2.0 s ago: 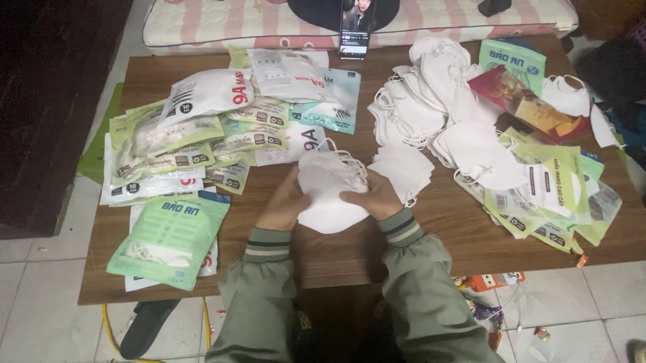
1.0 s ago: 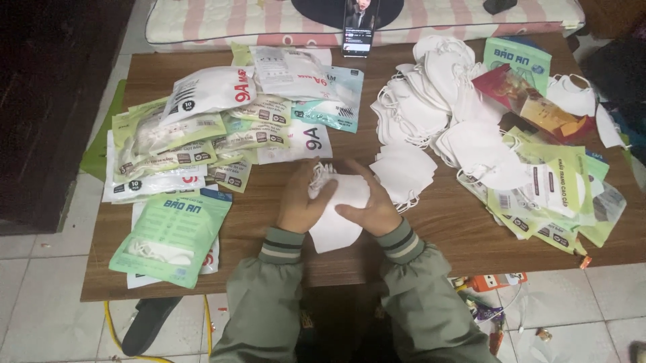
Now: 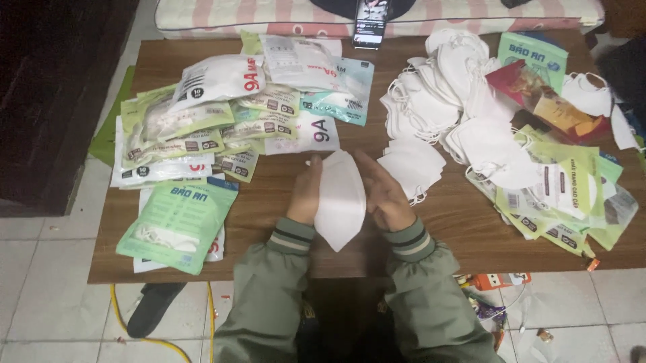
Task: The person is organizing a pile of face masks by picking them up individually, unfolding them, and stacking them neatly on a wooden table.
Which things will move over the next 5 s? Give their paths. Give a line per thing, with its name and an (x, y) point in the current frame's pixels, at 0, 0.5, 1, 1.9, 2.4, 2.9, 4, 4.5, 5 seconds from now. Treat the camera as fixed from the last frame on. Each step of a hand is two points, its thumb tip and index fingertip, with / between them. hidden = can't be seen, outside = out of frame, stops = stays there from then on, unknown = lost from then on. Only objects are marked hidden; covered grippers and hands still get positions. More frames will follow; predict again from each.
right hand: (356, 205)/(360, 153) (363, 188)/(360, 162) (363, 193)/(357, 182) (360, 199)/(357, 181) (352, 196)/(353, 166) (354, 204)/(355, 177) (357, 193)/(356, 175) (365, 188)/(357, 173) (351, 193)/(360, 158)

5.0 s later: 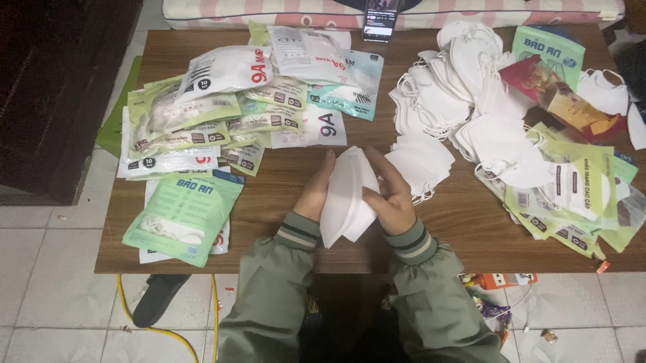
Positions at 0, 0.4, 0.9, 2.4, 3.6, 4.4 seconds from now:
stack of white face masks: (348, 197) (349, 196) (348, 196) (342, 201) (346, 182) (314, 192)
left hand: (330, 152)/(346, 154) (332, 152)/(344, 154) (331, 151)/(344, 155) (337, 158)/(334, 166) (338, 202)/(332, 185) (317, 215)/(318, 211)
right hand: (358, 189)/(368, 154) (368, 185)/(360, 171) (360, 192)/(358, 171) (355, 194)/(365, 150) (360, 201)/(377, 177) (420, 210)/(416, 193)

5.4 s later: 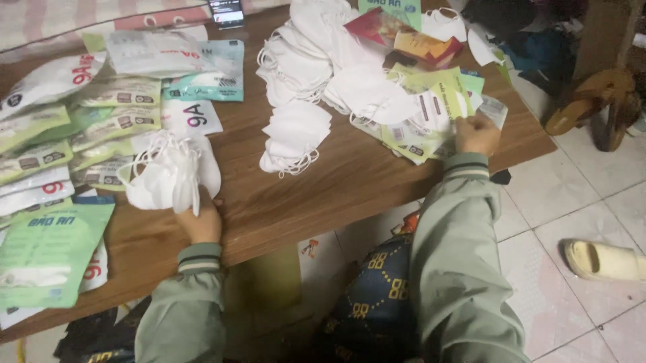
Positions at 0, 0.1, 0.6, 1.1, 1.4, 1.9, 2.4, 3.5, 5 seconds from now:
stack of white face masks: (174, 173) (171, 175) (178, 175) (163, 179) (85, 237) (252, 212) (290, 196) (285, 199) (230, 209)
light green mask pouch: (432, 105) (430, 99) (453, 81) (297, 98) (234, 170) (184, 207) (193, 205) (206, 202) (233, 204)
left hand: (198, 184)/(203, 182) (200, 187)/(204, 184) (207, 191)/(207, 184) (188, 188)/(199, 188) (117, 223)/(128, 223) (256, 237)/(258, 238) (255, 219)/(240, 209) (241, 212)/(242, 214) (270, 242)/(261, 234)
right hand: (462, 119)/(473, 116) (462, 116)/(483, 110) (499, 103)/(502, 100) (343, 136)/(347, 127) (274, 187)/(283, 176) (283, 210)/(283, 196) (299, 201)/(310, 180) (291, 207)/(294, 187) (284, 219)/(283, 217)

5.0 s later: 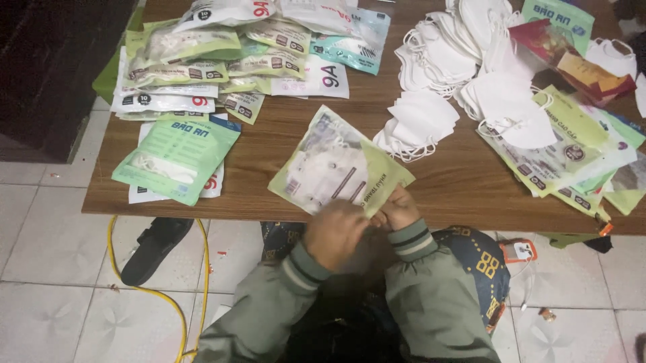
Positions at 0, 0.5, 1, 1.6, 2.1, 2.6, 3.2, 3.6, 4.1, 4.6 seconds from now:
stack of white face masks: (333, 173) (314, 210) hidden hidden hidden hidden hidden hidden hidden hidden
light green mask pouch: (339, 169) (327, 211) (172, 155) stops
white face mask: (424, 118) (424, 118) (424, 118) (424, 118) (417, 120) (373, 160) (349, 166) (351, 167) (356, 170) hidden
white face mask: hidden hidden hidden hidden hidden (435, 110) (435, 110) (410, 134) (431, 105) (366, 168)
left hand: (367, 216)/(359, 206) (306, 234)/(302, 215) (164, 185)/(164, 161) (294, 195)/(281, 169) (347, 146)/(349, 139) (346, 151)/(351, 147) (324, 153)/(331, 150) (326, 154)/(335, 153) stops
right hand: (374, 200)/(375, 198) (363, 212)/(360, 203) (390, 184)/(387, 165) (443, 125)/(448, 112) (416, 130)/(424, 116) (397, 140)/(395, 133) (407, 140)/(411, 136) (412, 133)/(434, 107) (456, 92)/(458, 88) (377, 147)/(375, 145)

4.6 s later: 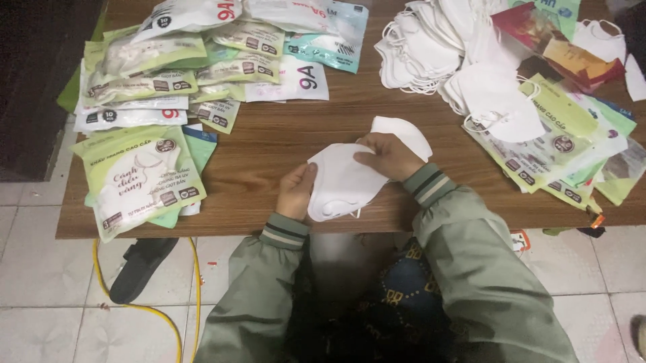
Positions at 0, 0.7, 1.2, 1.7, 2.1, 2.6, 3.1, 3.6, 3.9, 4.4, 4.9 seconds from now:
white face mask: (404, 136) (404, 136) (404, 136) (404, 136) (404, 136) (399, 147) (429, 114) (349, 184) (346, 185) (350, 188) (352, 190)
right hand: (357, 155)/(355, 152) (393, 134)/(399, 122) (403, 140)/(415, 124) (404, 140)/(411, 126) (401, 142)/(407, 129) (402, 140)/(405, 131) (425, 104)/(436, 86) (349, 164)/(344, 145) (349, 162)/(344, 146) (394, 138)/(406, 118) (396, 141)/(411, 118)

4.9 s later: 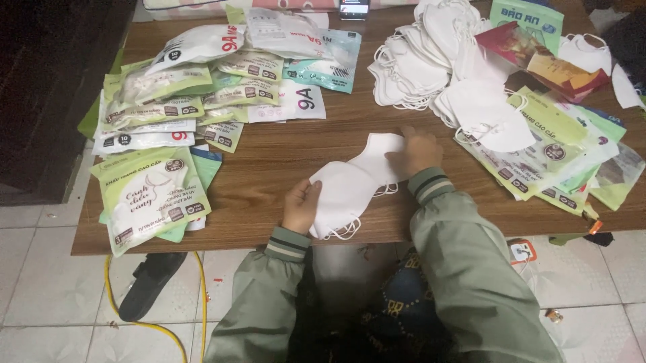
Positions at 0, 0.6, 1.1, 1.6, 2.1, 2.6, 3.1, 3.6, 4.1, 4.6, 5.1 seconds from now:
white face mask: (382, 158) (378, 146) (352, 186) (335, 196) (336, 197) (339, 197) (341, 197) (326, 202) hidden hidden hidden
white face mask: hidden hidden (389, 152) (389, 152) (389, 152) (389, 152) (381, 159) (358, 177) (336, 196) stops
right hand: (392, 152)/(405, 129) (403, 125)/(408, 120) (366, 164)/(366, 157) (348, 174)/(347, 169) (348, 170)/(350, 166) (390, 157)/(408, 135) (397, 148)/(402, 139) (371, 163)/(374, 150) (346, 181)/(349, 178) (393, 150)/(405, 135) (397, 150)/(401, 144)

